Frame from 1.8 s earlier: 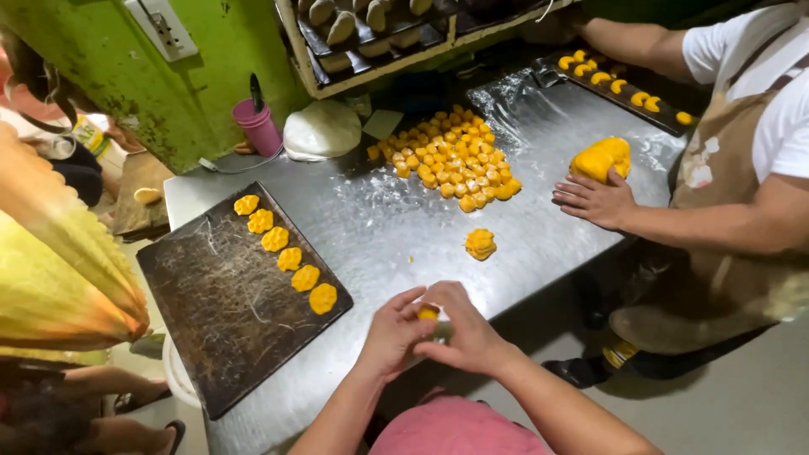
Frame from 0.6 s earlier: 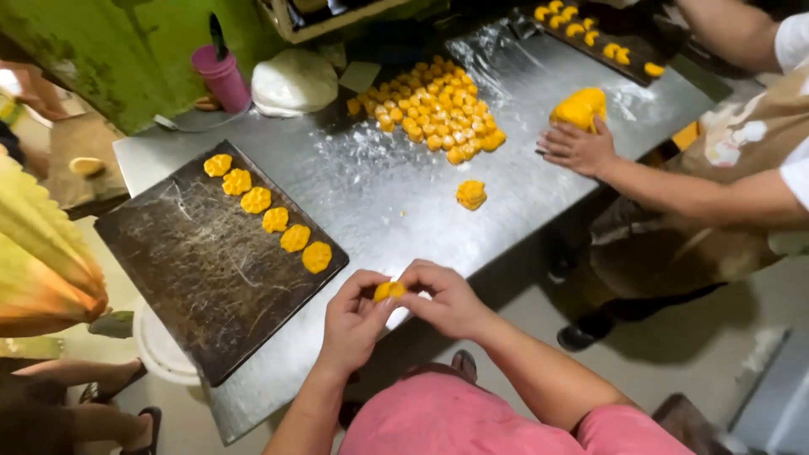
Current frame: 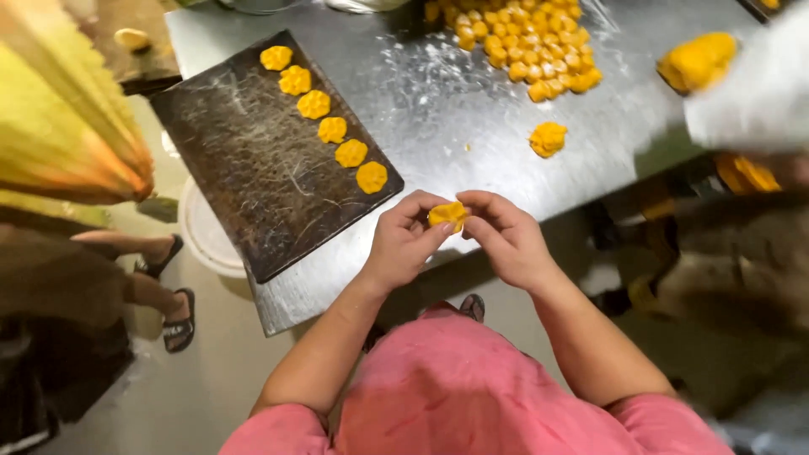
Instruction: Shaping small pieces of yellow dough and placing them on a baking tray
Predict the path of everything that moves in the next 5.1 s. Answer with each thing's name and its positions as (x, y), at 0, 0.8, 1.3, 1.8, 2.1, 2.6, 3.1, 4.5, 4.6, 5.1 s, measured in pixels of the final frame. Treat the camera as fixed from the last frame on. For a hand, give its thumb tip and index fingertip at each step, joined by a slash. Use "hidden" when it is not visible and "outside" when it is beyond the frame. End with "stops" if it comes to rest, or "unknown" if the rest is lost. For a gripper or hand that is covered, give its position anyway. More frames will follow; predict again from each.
small yellow dough piece: (446, 214) (432, 211) (383, 197) (338, 191) (347, 201) (334, 197) (347, 189) stops
small yellow dough piece: (538, 91) (538, 91) (538, 91) (538, 91) (538, 91) (538, 91) (541, 93) (507, 166) (509, 164) (487, 154)
left hand: (453, 226)/(449, 207) (446, 218)/(427, 196) (392, 204)/(381, 185) (346, 201)/(339, 184) (351, 211)/(345, 195) (326, 198)/(322, 180) (441, 167)/(423, 140) (508, 167)/(511, 162) (515, 173)/(517, 168) (503, 152)/(492, 149)
right hand: (466, 220)/(457, 214) (452, 211)/(444, 206) (404, 198)/(394, 185) (356, 197)/(354, 192) (364, 208)/(367, 196) (507, 166)/(512, 148) (540, 96)/(544, 85) (511, 169)/(513, 140) (520, 168)/(518, 151) (570, 122)/(573, 116)

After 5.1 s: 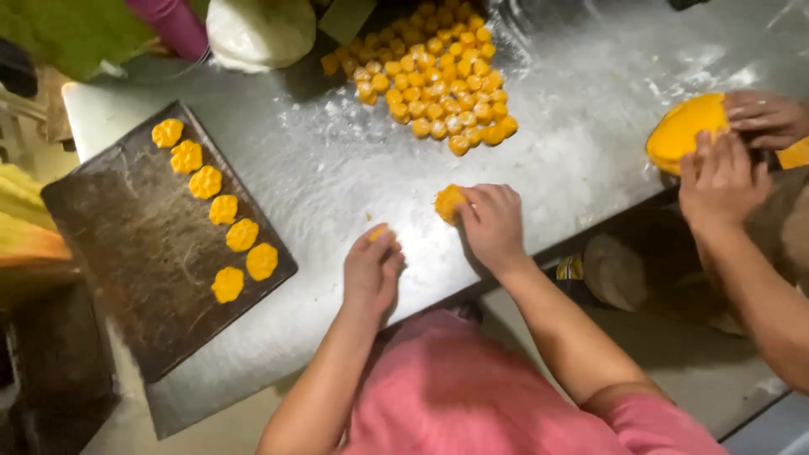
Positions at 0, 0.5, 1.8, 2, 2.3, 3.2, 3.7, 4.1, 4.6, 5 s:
small yellow dough piece: (378, 234) (389, 279) (404, 364) (396, 352) (387, 337) (297, 426) (333, 391) (346, 358) (273, 358) (295, 314)
left hand: (390, 235)/(385, 227) (379, 271)/(381, 260) unknown
right hand: (451, 205)/(455, 198) (401, 302)/(384, 263) (377, 335)/(381, 340) (401, 312)/(403, 318) (395, 329)/(382, 317) (350, 391)/(353, 376) (367, 349)/(368, 343) (365, 343)/(369, 338) (326, 327)/(333, 327) (357, 299)/(358, 285)

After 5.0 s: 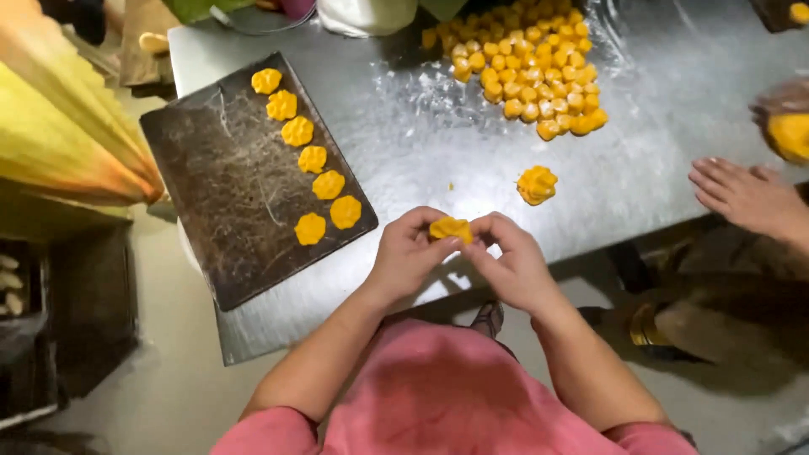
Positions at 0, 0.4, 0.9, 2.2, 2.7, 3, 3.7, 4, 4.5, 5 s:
small yellow dough piece: (450, 229) (484, 215) (311, 203) (294, 200) stops
small yellow dough piece: hidden hidden hidden (521, 132) (494, 189) (486, 210) (446, 230) (422, 262) (463, 222) (465, 271)
left hand: (460, 240)/(450, 219) (489, 224)/(475, 206) (327, 204)/(311, 193) (524, 132)/(515, 121) (482, 199)/(481, 183) (472, 222)/(475, 208) (443, 215)/(447, 219) (424, 238)/(427, 250) (461, 224)/(460, 212) (462, 269)/(461, 225)
right hand: (463, 247)/(465, 234) (498, 228)/(492, 217) (464, 247)/(454, 206) (581, 154)/(580, 134) (523, 192)/(517, 173) (514, 214)/(511, 205) (536, 184)/(543, 164) (521, 202)/(535, 164) (497, 209)/(504, 165) (454, 270)/(457, 258)

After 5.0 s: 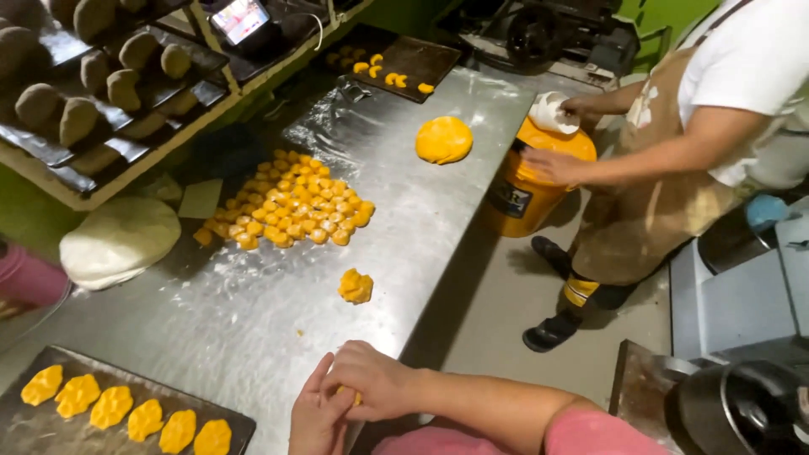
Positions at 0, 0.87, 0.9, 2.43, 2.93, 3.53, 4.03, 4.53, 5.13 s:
small yellow dough piece: (350, 396) (347, 362) (349, 365) (353, 362) (341, 383) (327, 410) outside (125, 446) hidden
left hand: (350, 393)/(329, 356) (353, 347)/(342, 340) (352, 350)/(341, 343) unknown
right hand: (329, 409)/(326, 397) (367, 360)/(351, 353) (366, 363)/(352, 357) (374, 368)/(353, 356) (399, 369)/(378, 362) (340, 402)/(335, 401) outside (295, 419)/(281, 387) (402, 292)/(392, 282)

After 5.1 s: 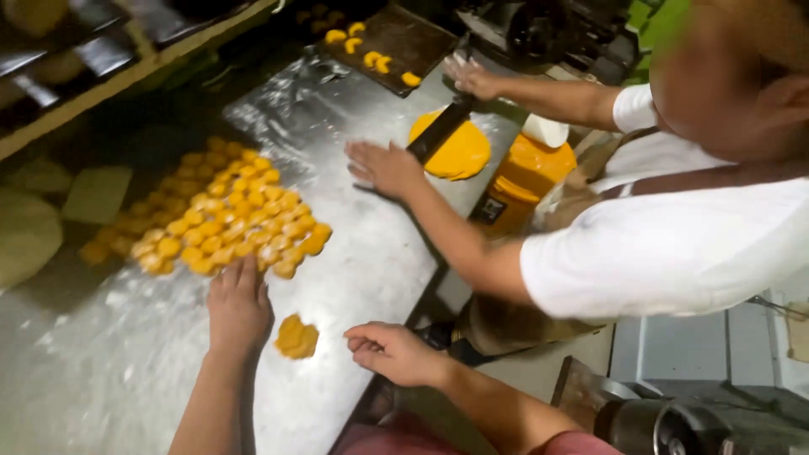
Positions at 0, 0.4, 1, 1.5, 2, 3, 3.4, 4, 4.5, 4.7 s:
small yellow dough piece: hidden (251, 284) (280, 428) outside outside outside outside outside outside outside
left hand: (263, 288)/(251, 252) (268, 281)/(242, 278) (282, 417)/(276, 370) outside/(245, 446) outside/(237, 437) outside outside outside outside outside
right hand: (357, 356)/(346, 338) (378, 320)/(367, 304) outside/(258, 434) outside outside outside outside outside outside outside

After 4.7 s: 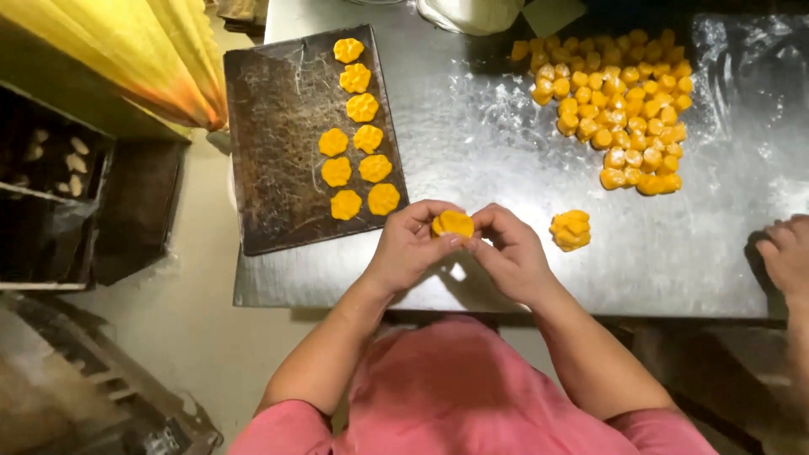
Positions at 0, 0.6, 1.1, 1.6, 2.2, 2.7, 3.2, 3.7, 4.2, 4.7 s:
small yellow dough piece: (453, 225) (340, 193) (328, 177) (322, 109) (329, 106) stops
small yellow dough piece: (612, 178) (612, 178) (612, 178) (612, 178) (612, 178) (600, 175) (594, 232) (524, 274) hidden hidden
left hand: (463, 242)/(460, 210) (342, 205)/(343, 177) (325, 185)/(327, 165) (324, 119)/(318, 99) (325, 107)/(310, 81) (560, 210)/(548, 175) (593, 228)/(596, 212) (530, 265)/(535, 241) (506, 355)/(524, 299) (555, 333)/(551, 253)
right hand: (466, 239)/(466, 231) (352, 199)/(353, 178) (330, 189)/(338, 172) (361, 206)/(382, 168) (599, 204)/(607, 194) (603, 182)/(606, 179) (591, 238)/(600, 220) (501, 286)/(524, 247) (483, 344)/(496, 338) (548, 349)/(547, 321)

